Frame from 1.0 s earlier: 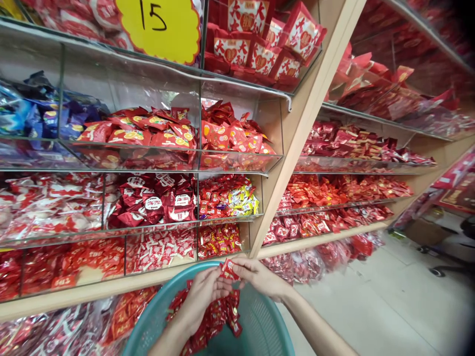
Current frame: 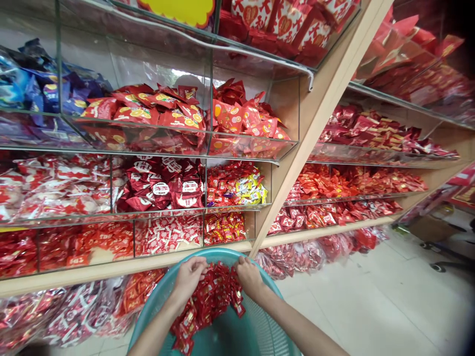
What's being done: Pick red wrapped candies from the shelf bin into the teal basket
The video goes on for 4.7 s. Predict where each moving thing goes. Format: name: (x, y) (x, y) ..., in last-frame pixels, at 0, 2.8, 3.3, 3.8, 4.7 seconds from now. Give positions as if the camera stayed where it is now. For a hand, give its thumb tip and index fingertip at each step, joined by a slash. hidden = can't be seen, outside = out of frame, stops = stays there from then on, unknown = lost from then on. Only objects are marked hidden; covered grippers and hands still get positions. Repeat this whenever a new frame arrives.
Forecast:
right hand: (241, 271)/(237, 270) (219, 171)/(220, 165) (212, 180)/(212, 174) (216, 172)/(218, 166) (225, 276)/(224, 272)

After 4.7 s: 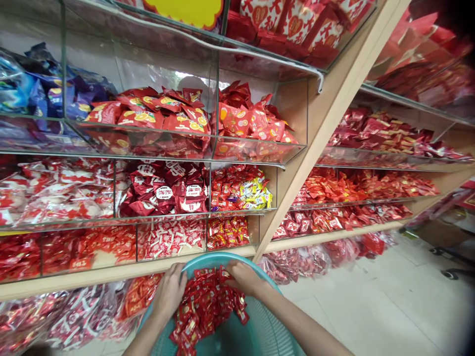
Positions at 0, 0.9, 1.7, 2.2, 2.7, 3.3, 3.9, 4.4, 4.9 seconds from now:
red wrapped candy: hidden hidden hidden hidden hidden hidden (242, 191) (218, 263) (218, 265)
right hand: (228, 282)/(227, 278) (216, 280)/(214, 269) (211, 198)/(218, 196) (225, 181)/(232, 185) (220, 188)/(228, 185) (218, 191)/(225, 184) (232, 194)/(236, 190) (213, 267)/(220, 264) (211, 267)/(216, 265)

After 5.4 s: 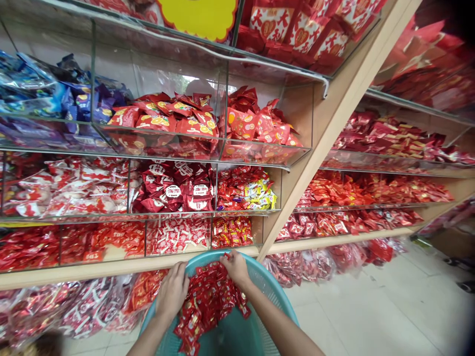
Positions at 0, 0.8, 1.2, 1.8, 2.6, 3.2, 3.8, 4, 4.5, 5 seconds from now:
red wrapped candy: hidden hidden hidden hidden (237, 175) (221, 258) (212, 266) (212, 267) hidden hidden
left hand: (185, 274)/(187, 264) (190, 270)/(190, 263) (188, 270)/(189, 263) (189, 271)/(188, 264) (189, 272)/(188, 264) (189, 271)/(188, 264) (190, 271)/(189, 264) (190, 271)/(189, 264) (190, 266)/(190, 266) (190, 267)/(190, 267)
right hand: (222, 257)/(227, 261) (207, 290)/(209, 286) (216, 280)/(217, 279) (220, 187)/(228, 181) (234, 178)/(240, 173) (215, 262)/(216, 259) (211, 269)/(214, 266) (210, 270)/(214, 267) (197, 282)/(200, 279) (200, 283)/(198, 279)

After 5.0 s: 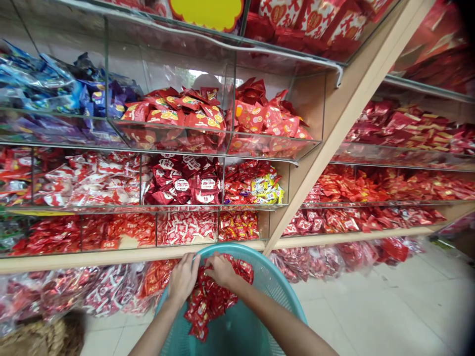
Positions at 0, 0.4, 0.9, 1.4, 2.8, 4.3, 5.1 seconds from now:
red wrapped candy: hidden hidden hidden hidden (242, 177) (250, 221) (233, 253)
right hand: (207, 272)/(206, 268) (210, 255)/(208, 254) (233, 188)/(237, 180) (232, 188)/(237, 182) (239, 183)/(242, 180) (251, 225)/(252, 222) (236, 258)/(235, 255)

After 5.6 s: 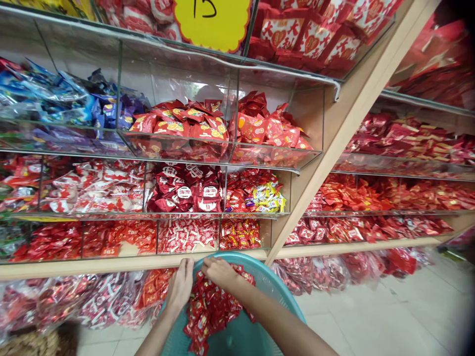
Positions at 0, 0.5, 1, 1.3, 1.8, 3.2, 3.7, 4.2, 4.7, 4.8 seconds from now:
right hand: (207, 274)/(205, 272) (223, 239)/(218, 236) (237, 211)/(231, 200) (236, 210)/(231, 200) (240, 210)/(233, 199) (238, 205)/(231, 198) (239, 198)/(235, 191) (238, 205)/(236, 203) (239, 201)/(238, 200) (240, 198)/(238, 196)

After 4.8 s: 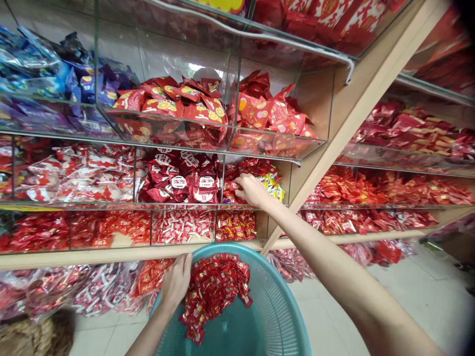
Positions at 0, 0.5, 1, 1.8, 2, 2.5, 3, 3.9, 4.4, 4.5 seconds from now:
red wrapped candy: (234, 186) (225, 255) (218, 258) hidden hidden hidden hidden hidden hidden hidden
right hand: (237, 190)/(235, 187) (229, 260)/(222, 255) (222, 260)/(217, 254) (229, 257)/(226, 250) (235, 255)/(231, 252) (245, 234)/(244, 232) (237, 235)/(239, 225) (237, 232)/(233, 227) stops

